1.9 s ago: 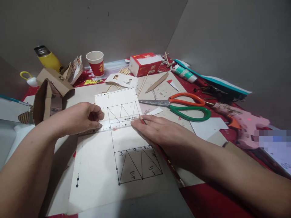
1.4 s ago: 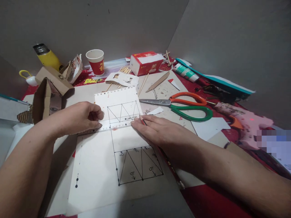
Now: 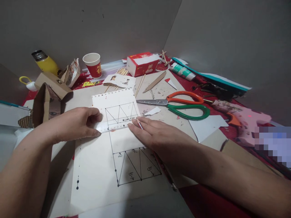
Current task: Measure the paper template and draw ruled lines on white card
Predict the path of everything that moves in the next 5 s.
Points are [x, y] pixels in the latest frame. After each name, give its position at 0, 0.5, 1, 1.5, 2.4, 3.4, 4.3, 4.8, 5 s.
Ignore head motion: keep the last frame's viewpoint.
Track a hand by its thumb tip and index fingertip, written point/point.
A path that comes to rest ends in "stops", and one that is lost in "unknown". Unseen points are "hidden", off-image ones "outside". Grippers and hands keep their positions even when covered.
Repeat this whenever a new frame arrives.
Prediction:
clear plastic ruler: [106, 127] [105, 128] [108, 124] [108, 124] [108, 126] [109, 124] [115, 99] [120, 100] [122, 101]
red pencil: [157, 156] [167, 146] [202, 115] [205, 121] [203, 121] [217, 112] [207, 143] [218, 124] [220, 122]
left hand: [99, 133]/[97, 125] [102, 131]/[94, 130] [102, 128]/[98, 131] [103, 129]/[101, 129] [103, 128]/[100, 130] [107, 124]/[106, 125] [125, 112]/[111, 112] [127, 112]/[113, 110] [126, 114]/[121, 108]
right hand: [149, 139]/[130, 126] [145, 130]/[132, 120] [157, 100]/[152, 97] [150, 108]/[147, 106] [151, 109]/[147, 108] [158, 103]/[153, 98] [143, 131]/[137, 117] [156, 107]/[145, 107] [166, 100]/[158, 91]

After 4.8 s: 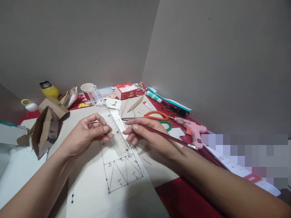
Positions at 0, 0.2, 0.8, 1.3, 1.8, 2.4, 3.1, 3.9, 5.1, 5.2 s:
clear plastic ruler: [109, 121] [110, 121] [122, 133] [125, 134] stops
red pencil: [160, 133] [161, 132] [148, 138] [144, 136] [144, 138] [146, 137] [147, 139] [149, 145] [140, 172] [140, 171]
left hand: [113, 128]/[105, 127] [113, 129]/[110, 125] [104, 126]/[106, 125] [96, 137]/[101, 139] [102, 141]/[103, 140] [103, 141]/[101, 140] [105, 140]/[102, 139] [103, 141]/[102, 140] stops
right hand: [130, 124]/[125, 125] [135, 120]/[132, 115] [132, 137]/[128, 131] [131, 137]/[127, 131] [131, 137]/[127, 131] [133, 135]/[127, 130] [135, 135]/[130, 133] [130, 140]/[122, 132] [129, 158]/[131, 164] [129, 158]/[132, 165]

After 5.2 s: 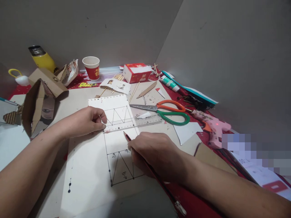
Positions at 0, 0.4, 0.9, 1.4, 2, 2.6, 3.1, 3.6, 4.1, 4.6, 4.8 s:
clear plastic ruler: [133, 122] [133, 123] [134, 122] [134, 122] [134, 121] [134, 120] [134, 121] [131, 121] [134, 115] [131, 118] [131, 117]
red pencil: [151, 168] [161, 158] [159, 128] [155, 126] [161, 126] [166, 125] [165, 125] [164, 123] [201, 101] [207, 99] [211, 100]
left hand: [104, 129]/[104, 126] [104, 129]/[104, 127] [105, 128]/[104, 126] [106, 128]/[104, 127] [108, 124]/[106, 121] [106, 119]/[99, 124] [106, 120]/[100, 125] [109, 121]/[103, 124] [103, 118]/[95, 126] [98, 118]/[89, 127] [98, 118]/[88, 127]
right hand: [138, 150]/[140, 159] [143, 138]/[140, 143] [145, 125]/[140, 118] [146, 125]/[139, 118] [145, 123]/[141, 119] [150, 121]/[144, 117] [151, 121]/[144, 118] [148, 122]/[142, 116] [177, 95]/[174, 82] [179, 84]/[165, 93] [177, 88]/[167, 93]

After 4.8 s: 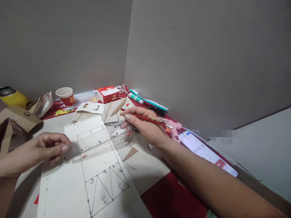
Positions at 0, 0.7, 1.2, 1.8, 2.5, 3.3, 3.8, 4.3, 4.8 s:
clear plastic ruler: [99, 140] [99, 138] [96, 122] [100, 127] [99, 130] [104, 134] [100, 138] [126, 79] [107, 159]
red pencil: [145, 118] [148, 119] [148, 118] [150, 113] [150, 116] [151, 116] [140, 123] [141, 111] [113, 158]
left hand: [71, 147]/[62, 158] [70, 144]/[65, 154] [60, 130]/[62, 119] [63, 153]/[72, 138] [66, 165]/[79, 148] [69, 168]/[81, 153] [84, 163]/[80, 169] [80, 139]/[79, 148] [81, 144]/[76, 153]
right hand: [123, 114]/[122, 116] [126, 112]/[123, 111] [126, 118]/[125, 108] [128, 111]/[127, 104] [127, 112]/[127, 106] [130, 115]/[126, 107] [117, 124]/[114, 115] [111, 112]/[110, 113] [103, 171]/[108, 158]

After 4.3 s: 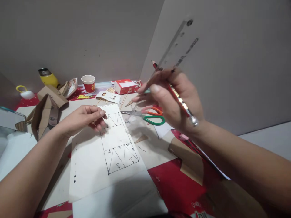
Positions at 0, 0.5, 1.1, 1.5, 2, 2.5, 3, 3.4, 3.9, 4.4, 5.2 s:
clear plastic ruler: [167, 64] [122, 137] [124, 139] [126, 138] stops
red pencil: [173, 90] [128, 137] [143, 139] [143, 137] [143, 137] [145, 138] [146, 137] [145, 137] [145, 137] [148, 134] [148, 135]
right hand: [147, 90]/[144, 92] [119, 145]/[122, 137] [133, 139]/[129, 140] [135, 138]/[129, 139] [136, 138]/[129, 139] [137, 137]/[130, 140] [137, 137]/[131, 139] [137, 138]/[130, 140] [137, 139]/[131, 139] [140, 138]/[131, 132] [139, 138]/[132, 135]

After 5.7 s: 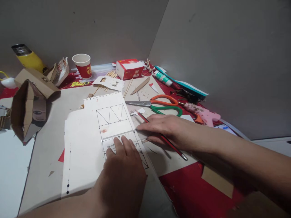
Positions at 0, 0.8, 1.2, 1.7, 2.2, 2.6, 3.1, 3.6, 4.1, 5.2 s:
clear plastic ruler: [131, 138] [132, 138] [132, 137] [132, 137] [133, 137] [132, 137] [132, 138] [132, 138] [132, 138] [135, 129]
red pencil: [161, 134] [160, 135] [161, 135] [160, 134] [173, 132] [181, 124] [154, 123] [149, 119] [161, 116] [182, 128]
left hand: [136, 167]/[132, 142] [137, 168]/[132, 141] [139, 167]/[133, 142] [138, 168]/[132, 142] [137, 169]/[131, 142] [136, 167]/[132, 142] [137, 167]/[132, 141] [139, 166]/[133, 143] [139, 170]/[134, 143] [133, 145]/[134, 132]
right hand: [149, 138]/[138, 134] [147, 137]/[138, 136] [148, 137]/[139, 137] [148, 137]/[137, 136] [153, 131]/[139, 125] [153, 117]/[137, 124] [130, 134]/[126, 132] [125, 131]/[124, 130] [133, 124]/[131, 126] [159, 132]/[151, 125]

